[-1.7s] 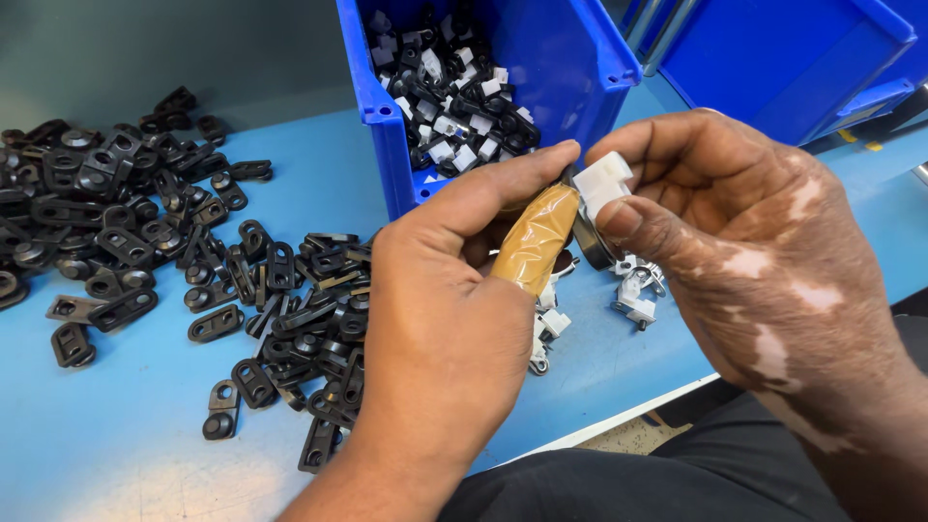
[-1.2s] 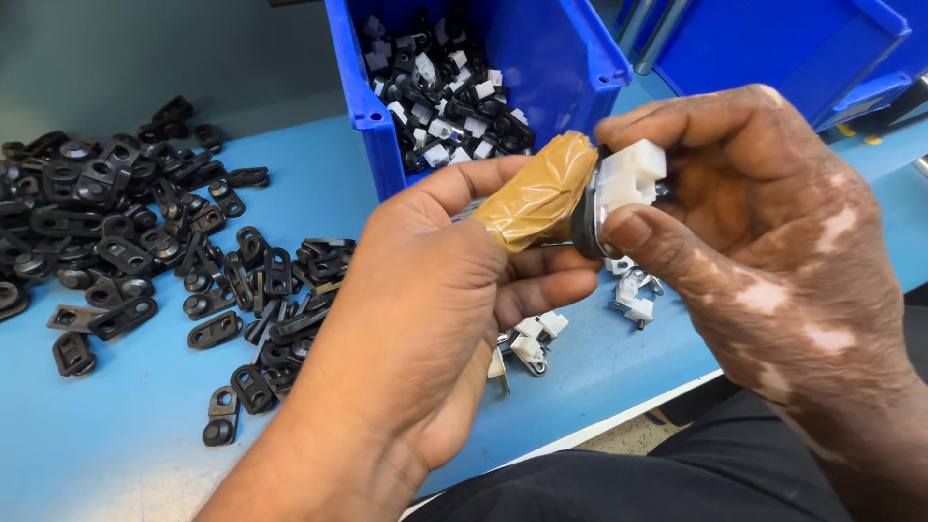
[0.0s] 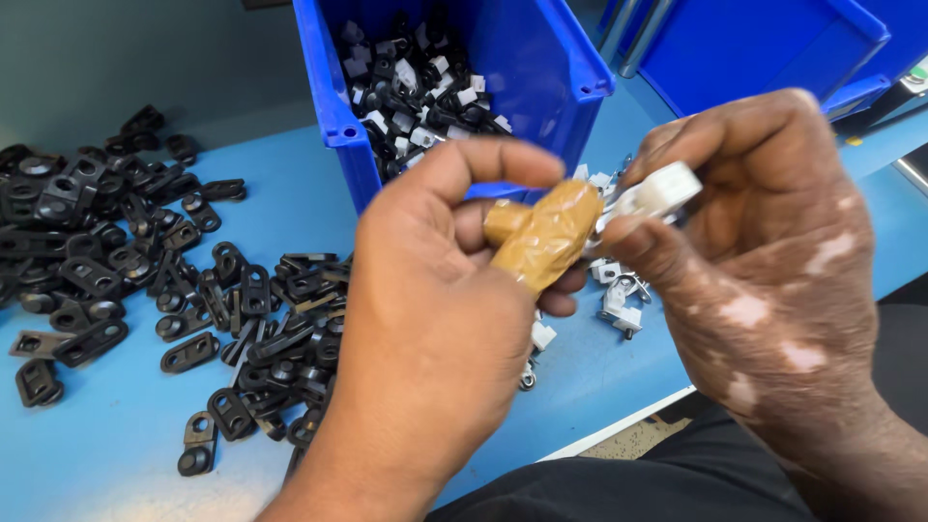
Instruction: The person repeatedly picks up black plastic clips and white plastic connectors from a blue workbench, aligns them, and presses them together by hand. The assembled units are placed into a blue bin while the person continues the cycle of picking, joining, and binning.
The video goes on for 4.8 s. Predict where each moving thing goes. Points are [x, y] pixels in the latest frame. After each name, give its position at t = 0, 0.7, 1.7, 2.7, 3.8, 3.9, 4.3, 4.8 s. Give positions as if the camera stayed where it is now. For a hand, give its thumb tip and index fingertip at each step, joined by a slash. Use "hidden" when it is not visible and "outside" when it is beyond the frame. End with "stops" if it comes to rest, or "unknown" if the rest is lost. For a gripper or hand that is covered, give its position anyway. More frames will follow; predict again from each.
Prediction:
white plastic connector: [660, 193] [763, 135] [598, 254] [493, 133] stops
black plastic clip: [617, 224] [650, 143] [610, 185] hidden hidden hidden hidden hidden
white plastic connector: hidden hidden hidden hidden hidden [535, 277] [514, 253] [532, 216]
black plastic clip: hidden hidden hidden hidden [351, 274] [373, 280] [484, 284] [515, 243]
left hand: [582, 199]/[560, 176] [619, 180]/[589, 101] [563, 224]/[542, 172] [243, 244]/[225, 225] [307, 279]/[329, 269] [336, 258]/[359, 271] [469, 225]/[490, 233] [472, 228]/[499, 215]
right hand: [619, 230]/[684, 157] [681, 144]/[685, 124] [555, 308]/[616, 217] [576, 317]/[573, 273] [537, 333]/[540, 307] [547, 290]/[525, 261] [516, 269]/[510, 229] [538, 248]/[550, 174]

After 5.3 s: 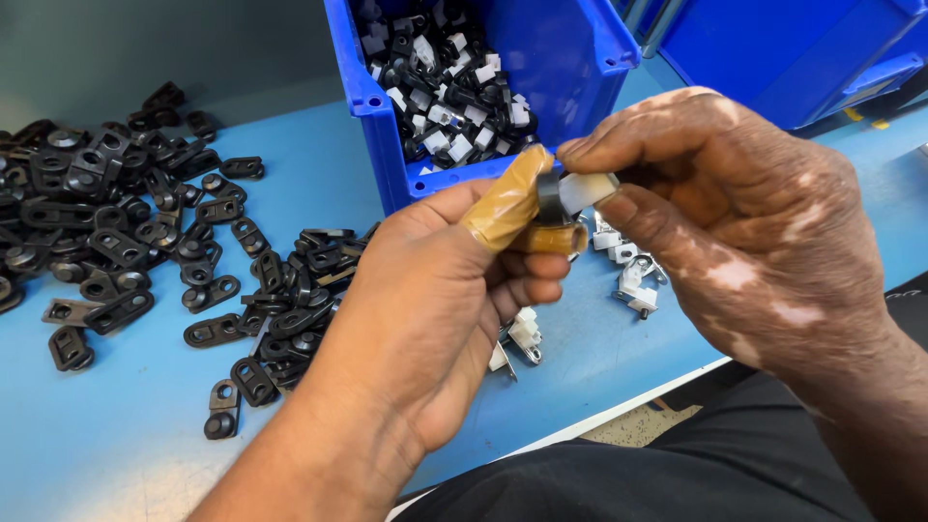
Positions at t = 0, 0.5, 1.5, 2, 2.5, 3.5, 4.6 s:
white plastic connector: [586, 190] [601, 131] [606, 124] [617, 177] [637, 149] [631, 117] [576, 231]
black plastic clip: [550, 199] [602, 193] [565, 145] [571, 245] [578, 179] [567, 108] hidden
left hand: [517, 165]/[557, 195] [555, 215]/[559, 128] [580, 189]/[564, 81] [591, 136]/[569, 94] [545, 184]/[544, 136] [517, 108]/[488, 33] [529, 224]/[488, 123]
right hand: [603, 211]/[604, 159] [609, 151]/[607, 117] [606, 142]/[604, 98] [589, 223]/[640, 151] [605, 205]/[673, 134] [594, 153]/[620, 94] [555, 291]/[604, 192]

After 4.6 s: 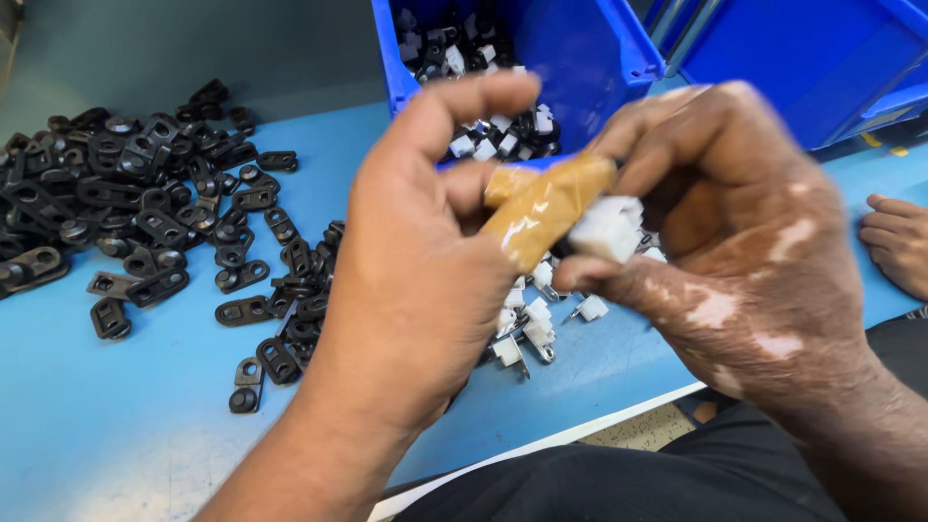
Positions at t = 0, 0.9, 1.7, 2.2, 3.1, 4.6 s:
white plastic connector: [592, 307] [595, 303] [603, 197] [598, 227] [631, 176] [683, 150]
black plastic clip: hidden [311, 198] [565, 260] [557, 223] [585, 236] [634, 122]
left hand: [561, 221]/[526, 124] [297, 226]/[291, 190] [529, 232]/[559, 209] [528, 224]/[562, 245] [573, 173]/[567, 152] [595, 153]/[600, 76]
right hand: [584, 285]/[635, 193] [584, 317]/[582, 294] [614, 208]/[604, 175] [625, 249]/[609, 200] [618, 218]/[649, 145] [662, 160]/[685, 125]

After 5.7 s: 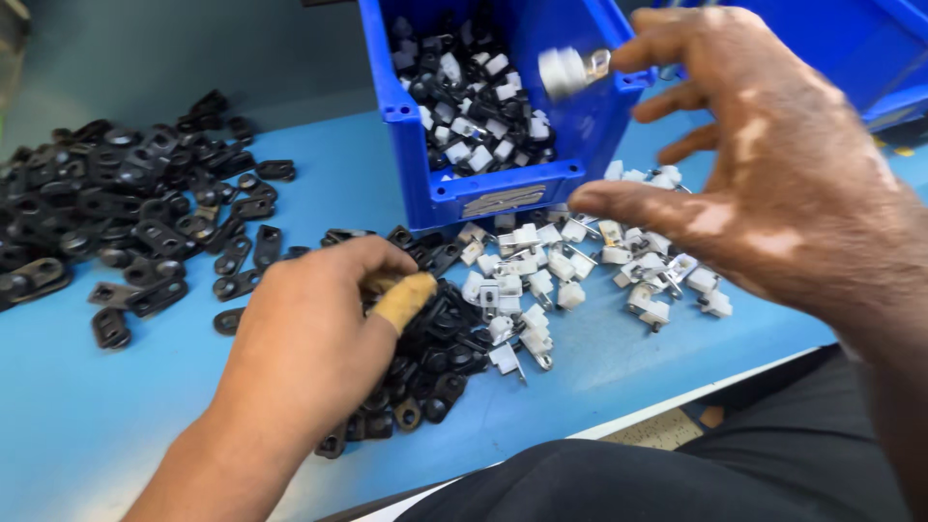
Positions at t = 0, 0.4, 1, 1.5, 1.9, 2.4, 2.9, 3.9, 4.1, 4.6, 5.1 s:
white plastic connector: [563, 71] [529, 57] stops
white plastic connector: hidden hidden [559, 211] [580, 187] [601, 127] [604, 166] [641, 141] [602, 186] [604, 183] [598, 246] [586, 255]
black plastic clip: hidden hidden [534, 252] [524, 205] [572, 197] [548, 253] hidden hidden [520, 185] [528, 229] [534, 268]
left hand: [420, 294]/[407, 273] [439, 328]/[435, 289] [486, 211]/[516, 233] [494, 187]/[537, 219] [589, 164]/[569, 108] [545, 176]/[539, 122] [550, 224]/[553, 170] [525, 187]/[505, 102] [480, 216]/[481, 148] [535, 258]/[546, 162] [508, 292]/[503, 245]
right hand: [589, 209]/[623, 93] [529, 356]/[525, 315] [568, 242]/[579, 188] [595, 226]/[590, 172] [584, 152]/[570, 115] [582, 227]/[618, 154] [570, 190]/[634, 122] [522, 229]/[533, 176] [544, 232]/[570, 189] [485, 313]/[582, 212] [498, 378]/[533, 278]

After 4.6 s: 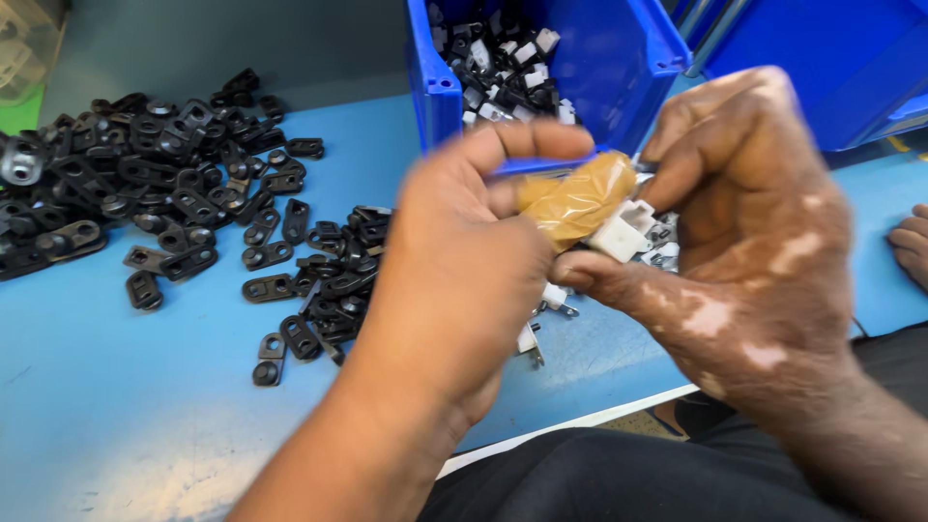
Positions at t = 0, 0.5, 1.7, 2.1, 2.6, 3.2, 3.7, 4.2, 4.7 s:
white plastic connector: [624, 231] [611, 240] [599, 96] stops
black plastic clip: [578, 182] [580, 224] hidden hidden hidden hidden hidden hidden hidden
white plastic connector: hidden hidden [593, 222] [657, 191] [739, 130] [756, 117] [733, 120] [699, 107] [660, 156]
black plastic clip: hidden hidden hidden [644, 225] [778, 171] [723, 147] [656, 156] [628, 144] [604, 134]
left hand: [587, 209]/[603, 114] [550, 249]/[545, 206] [536, 230]/[514, 187] [614, 219]/[632, 196] [784, 172]/[790, 99] [680, 153]/[675, 82] [612, 136]/[608, 91] [575, 145]/[556, 77] [559, 164]/[561, 111]
right hand: [541, 252]/[645, 156] [542, 325]/[579, 234] [590, 252]/[590, 207] [674, 226]/[670, 182] [771, 140]/[734, 109] [770, 153]/[817, 92] [688, 136]/[738, 86] [635, 96]/[639, 91] [631, 170]/[655, 146]

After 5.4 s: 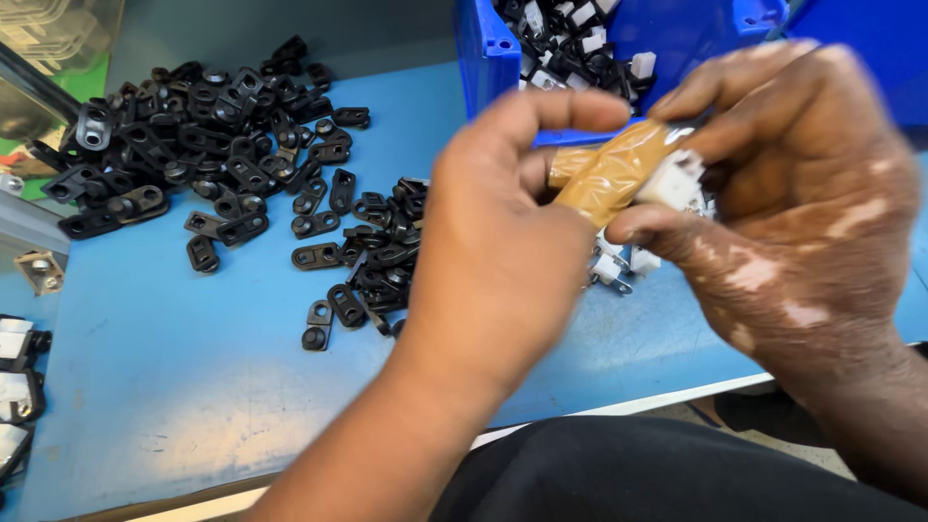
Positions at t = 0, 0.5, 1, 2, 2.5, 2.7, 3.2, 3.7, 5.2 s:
white plastic connector: [673, 181] [578, 58] hidden hidden hidden hidden hidden hidden hidden
white plastic connector: hidden hidden [614, 274] [633, 152] [659, 109] [666, 117] [702, 93] [738, 113] [666, 183]
black plastic clip: hidden hidden [539, 211] [600, 173] [623, 191] [617, 195] [637, 129] hidden [661, 150]
left hand: [629, 166]/[637, 89] [567, 299]/[547, 266] [518, 238]/[541, 168] [559, 155]/[587, 169] [573, 183]/[578, 149] [631, 75]/[627, 45] [573, 149]/[585, 91] [638, 149]/[626, 86] [617, 167]/[622, 103]
right hand: [639, 238]/[718, 153] [670, 233]/[672, 174] [600, 286]/[616, 269] [639, 163]/[643, 118] [636, 159]/[685, 76] [622, 157]/[684, 82] [641, 119]/[688, 60] [669, 125]/[687, 106] [637, 240]/[729, 173]

